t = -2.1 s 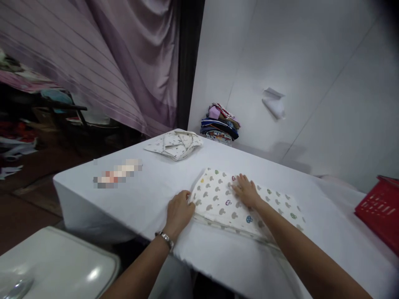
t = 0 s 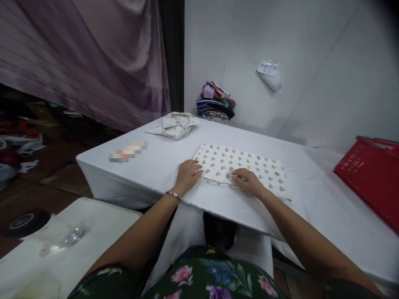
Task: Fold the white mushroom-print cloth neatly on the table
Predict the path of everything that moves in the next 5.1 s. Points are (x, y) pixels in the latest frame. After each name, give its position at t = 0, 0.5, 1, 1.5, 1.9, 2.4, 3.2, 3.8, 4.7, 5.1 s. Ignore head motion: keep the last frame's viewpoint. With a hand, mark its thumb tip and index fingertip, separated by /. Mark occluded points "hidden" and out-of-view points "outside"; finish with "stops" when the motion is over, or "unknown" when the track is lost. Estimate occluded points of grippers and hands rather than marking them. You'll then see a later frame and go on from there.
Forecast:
left hand: (202, 171)/(202, 169) (215, 177)/(215, 179) (216, 177)/(216, 179) (225, 181)/(225, 180) (225, 179)/(225, 179) (225, 180)/(225, 178) (223, 176)/(218, 178) (208, 166)/(206, 172) (200, 159)/(198, 154) (216, 155)/(212, 149)
right hand: (233, 177)/(230, 175) (238, 184)/(234, 181) (239, 182)/(235, 182) (239, 184)/(236, 181) (274, 194)/(271, 187) (287, 190)/(290, 195) (286, 190)/(295, 194) (286, 194)/(294, 202) (286, 195)/(292, 186) (266, 171)/(269, 164)

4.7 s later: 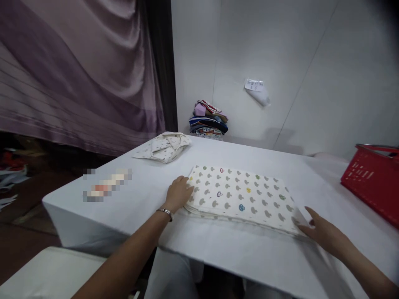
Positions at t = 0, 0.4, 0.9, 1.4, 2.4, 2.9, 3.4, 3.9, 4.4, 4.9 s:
left hand: (192, 187)/(189, 180) (210, 179)/(206, 171) (204, 171)/(200, 167) (203, 165)/(197, 166) (201, 163)/(196, 166) (215, 176)/(210, 168) (214, 175)/(210, 168) (212, 174)/(208, 167) (205, 181)/(203, 174) (209, 216)/(210, 207)
right hand: (297, 223)/(301, 209) (268, 193)/(271, 184) (279, 184)/(278, 182) (273, 180)/(278, 183) (275, 178)/(278, 177) (245, 181)/(246, 173) (226, 177)/(229, 169) (234, 180)/(237, 171) (254, 189)/(254, 181) (255, 221)/(249, 214)

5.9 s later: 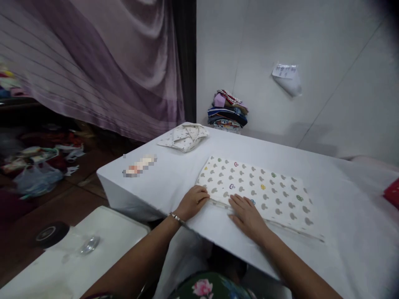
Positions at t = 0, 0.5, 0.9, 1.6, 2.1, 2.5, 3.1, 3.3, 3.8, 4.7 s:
left hand: (208, 197)/(210, 198) (199, 188)/(196, 190) (198, 186)/(196, 186) (198, 186)/(195, 187) (197, 182)/(195, 189) (195, 190)/(199, 187) (203, 189)/(200, 192) (198, 189)/(199, 192) (196, 191)/(196, 194) (195, 190)/(198, 191)
right hand: (231, 214)/(228, 200) (216, 214)/(212, 199) (215, 214)/(212, 199) (216, 214)/(212, 200) (216, 213)/(213, 197) (207, 200)/(207, 200) (207, 189)/(205, 190) (206, 185)/(204, 186) (206, 189)/(201, 188) (201, 195)/(199, 191)

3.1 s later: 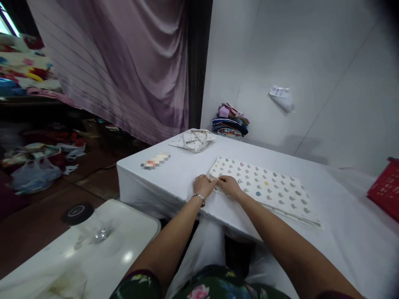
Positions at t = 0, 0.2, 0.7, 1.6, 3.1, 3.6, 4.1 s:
left hand: (215, 181)/(212, 185) (211, 182)/(211, 185) (209, 183)/(209, 185) (207, 182)/(210, 184) (209, 181)/(212, 184) (207, 181)/(210, 183) (211, 178)/(210, 183)

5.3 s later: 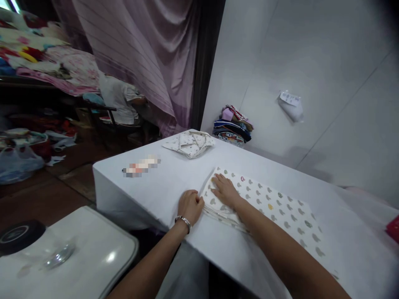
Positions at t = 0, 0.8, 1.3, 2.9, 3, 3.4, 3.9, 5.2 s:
white mushroom-print cloth: (257, 208) (257, 206) (257, 207) (256, 207) (259, 207) (259, 209) (256, 206) (255, 199)
right hand: (213, 190)/(211, 180) (239, 201)/(239, 190) (254, 209)/(253, 197) (298, 203)/(304, 204) unknown

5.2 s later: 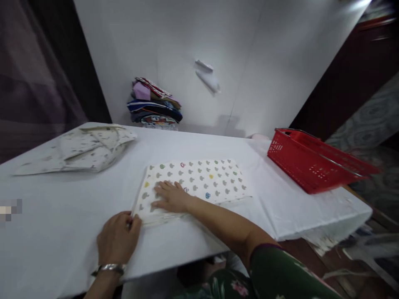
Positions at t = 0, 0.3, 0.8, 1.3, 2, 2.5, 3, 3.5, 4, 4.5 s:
left hand: (137, 216)/(135, 224) (138, 215)/(136, 223) (138, 215)/(135, 221) (138, 215)/(134, 222) (137, 215)/(135, 224) (137, 219)/(134, 225) (155, 169)/(147, 169) (154, 166)/(147, 165) (170, 177)/(163, 168) (170, 177)/(164, 168)
right hand: (152, 205)/(153, 189) (225, 183)/(223, 180) (245, 188)/(253, 194) (247, 190)/(250, 193) (247, 188)/(250, 190) (250, 192)/(250, 185) (218, 187)/(217, 177) (217, 187)/(216, 178) (205, 168)/(207, 159) (203, 167)/(205, 160)

